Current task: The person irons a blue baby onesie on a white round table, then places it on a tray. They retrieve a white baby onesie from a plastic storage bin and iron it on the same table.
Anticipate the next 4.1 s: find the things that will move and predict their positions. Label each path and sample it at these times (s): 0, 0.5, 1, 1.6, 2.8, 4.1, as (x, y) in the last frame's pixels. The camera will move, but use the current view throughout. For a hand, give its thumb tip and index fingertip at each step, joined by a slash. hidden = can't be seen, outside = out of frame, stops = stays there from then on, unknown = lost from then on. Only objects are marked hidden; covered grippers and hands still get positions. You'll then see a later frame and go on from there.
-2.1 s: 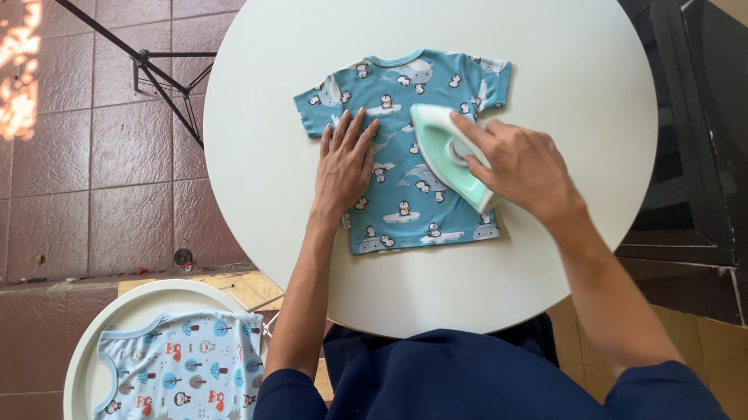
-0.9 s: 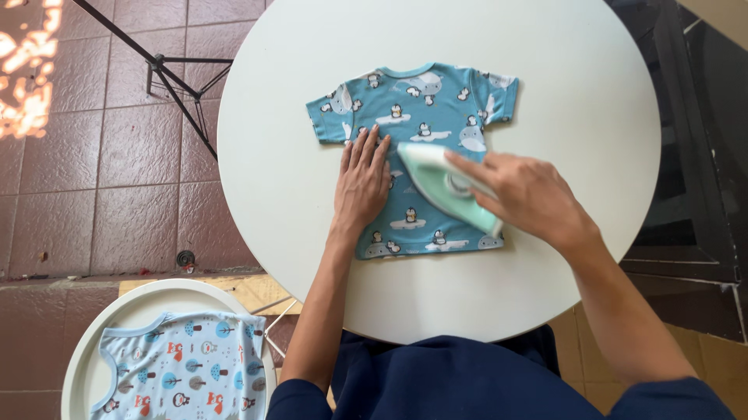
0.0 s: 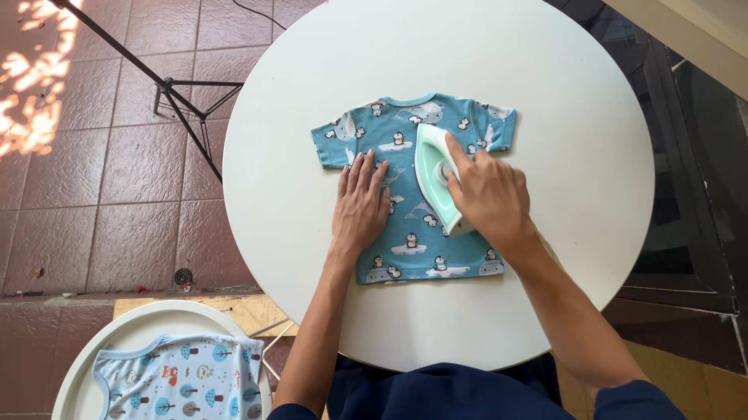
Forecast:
mint and white iron: (444, 178) (447, 179) (455, 216) (446, 174) (440, 174) (447, 166)
right hand: (450, 177)/(453, 135) (455, 178)/(457, 136) (463, 223)/(462, 177) (456, 177)/(455, 132) (444, 171)/(450, 126) (453, 162)/(464, 119)

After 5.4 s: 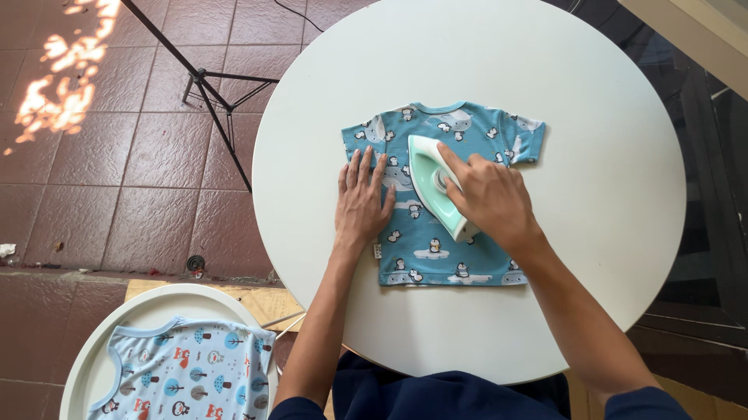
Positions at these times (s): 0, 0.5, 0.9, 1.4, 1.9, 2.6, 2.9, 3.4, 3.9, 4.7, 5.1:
mint and white iron: (439, 184) (441, 189) (470, 229) (464, 202) (449, 227) (447, 224) (440, 189) (453, 200) (483, 232) (466, 175) (472, 191)
left hand: (392, 188)/(382, 155) (392, 187)/(382, 153) (387, 186)/(379, 152) (389, 204)/(388, 172) (381, 199)/(381, 170) (385, 201)/(383, 170) (385, 201)/(383, 170) (384, 201)/(381, 169) (384, 201)/(382, 172) (427, 208)/(425, 175) (425, 207)/(424, 176)
right hand: (444, 182)/(443, 144) (442, 190)/(443, 151) (478, 238)/(477, 192) (472, 203)/(472, 162) (472, 233)/(440, 193) (458, 229)/(446, 184) (450, 189)/(444, 145) (460, 204)/(458, 156) (489, 238)/(491, 193) (473, 172)/(478, 132) (477, 193)/(480, 145)

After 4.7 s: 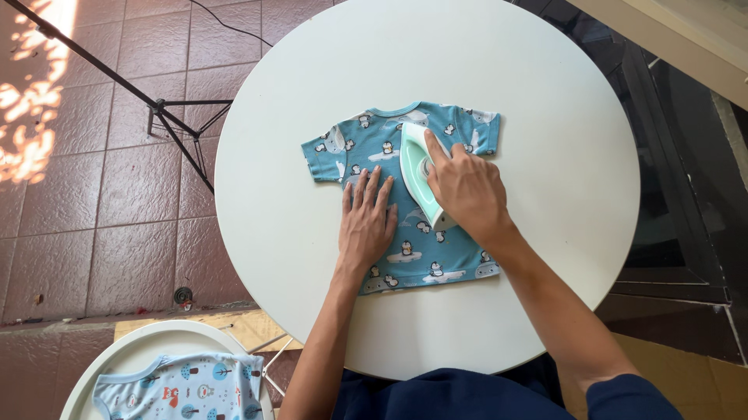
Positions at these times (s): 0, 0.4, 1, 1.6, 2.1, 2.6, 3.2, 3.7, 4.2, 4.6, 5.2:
mint and white iron: (424, 173) (431, 188) (444, 207) (503, 169) (561, 146) (577, 162) (593, 188) stops
left hand: (394, 208)/(388, 177) (392, 208)/(387, 178) (412, 227)/(406, 199) (485, 226)/(476, 176) (537, 218)/(528, 165) (538, 216)/(551, 169) (473, 221)/(484, 190) (394, 201)/(390, 175) (393, 219)/(384, 187) (412, 222)/(403, 194) (438, 182)/(435, 146)
right hand: (431, 170)/(430, 131) (437, 189)/(433, 143) (440, 194)/(462, 187) (521, 188)/(537, 165) (566, 183)/(586, 162) (558, 196)/(578, 186) (591, 227)/(618, 217) (442, 189)/(451, 154) (438, 200)/(453, 162) (449, 199)/(464, 163) (447, 176)/(460, 139)

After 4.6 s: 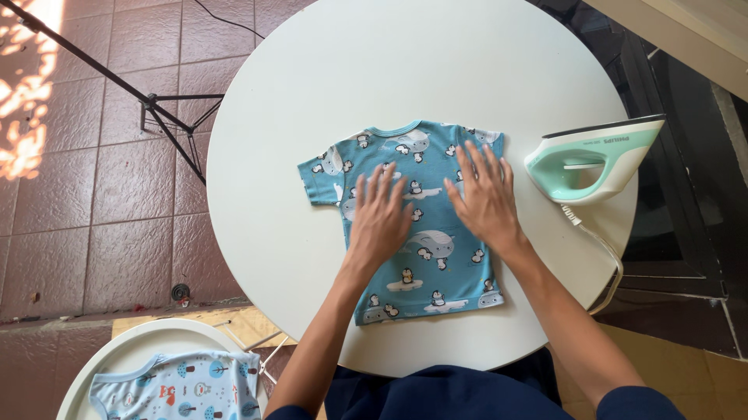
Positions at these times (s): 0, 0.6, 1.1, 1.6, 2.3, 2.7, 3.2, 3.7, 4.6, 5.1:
blue penguin-print baby shirt: (416, 222) (416, 222) (416, 222) (416, 222) (416, 222) (416, 222) (416, 222) (416, 222) (416, 222) (397, 212)
left hand: (410, 206)/(401, 179) (436, 166)/(432, 131) (434, 167)/(433, 130) (411, 169)/(401, 136) (335, 182)/(313, 156) (395, 181)/(388, 150) (359, 175)/(350, 144) (409, 203)/(400, 169) (337, 188)/(334, 167) (342, 158)/(331, 142)
right hand: (447, 183)/(462, 147) (444, 160)/(457, 124) (448, 152)/(463, 117) (444, 156)/(450, 122) (448, 155)/(457, 122) (402, 177)/(405, 142) (437, 157)/(448, 121) (418, 192)/(420, 158) (460, 161)/(462, 136) (447, 139)/(447, 122)

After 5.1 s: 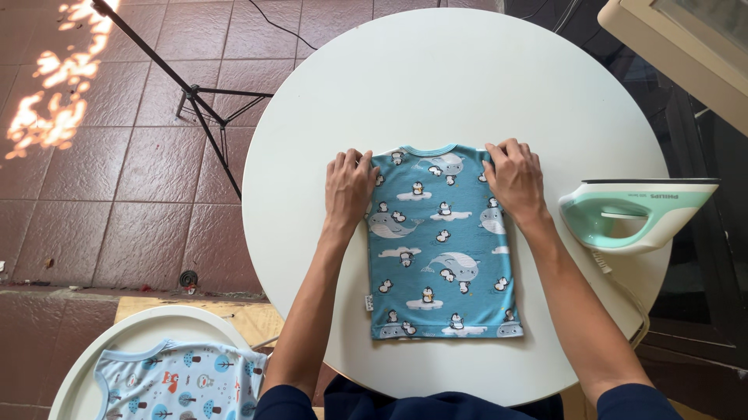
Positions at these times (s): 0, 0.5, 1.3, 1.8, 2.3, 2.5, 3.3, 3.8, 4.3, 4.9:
blue penguin-print baby shirt: (438, 239) (436, 237) (246, 300) (79, 369) (39, 370) outside outside outside outside outside
left hand: (377, 169)/(369, 152) (369, 170)/(364, 163) (187, 273)/(175, 263) (48, 375)/(25, 373) outside outside outside outside outside outside
right hand: (485, 164)/(488, 146) (489, 156)/(493, 149) (329, 178)/(332, 171) (214, 208)/(211, 206) (185, 243)/(182, 239) (163, 264)/(159, 260) (110, 353)/(101, 344) (144, 353)/(126, 358) (151, 351)/(113, 366) (200, 345)/(174, 345)

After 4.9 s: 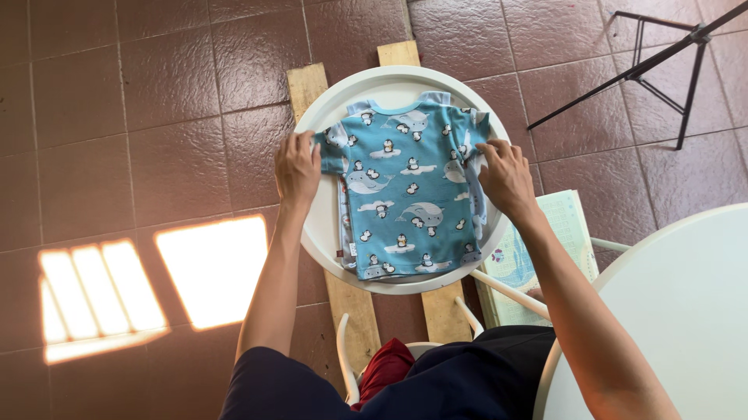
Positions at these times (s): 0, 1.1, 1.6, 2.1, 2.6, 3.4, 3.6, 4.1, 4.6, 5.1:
blue penguin-print baby shirt: (408, 190) (469, 185) (469, 185) (469, 185) (469, 185) hidden hidden hidden hidden hidden
left hand: (318, 145)/(310, 135) (352, 159)/(340, 133) (433, 158)/(425, 138) outside outside outside outside outside unknown
right hand: (485, 169)/(479, 144) (468, 158)/(476, 123) (524, 166)/(538, 141) outside outside outside unknown

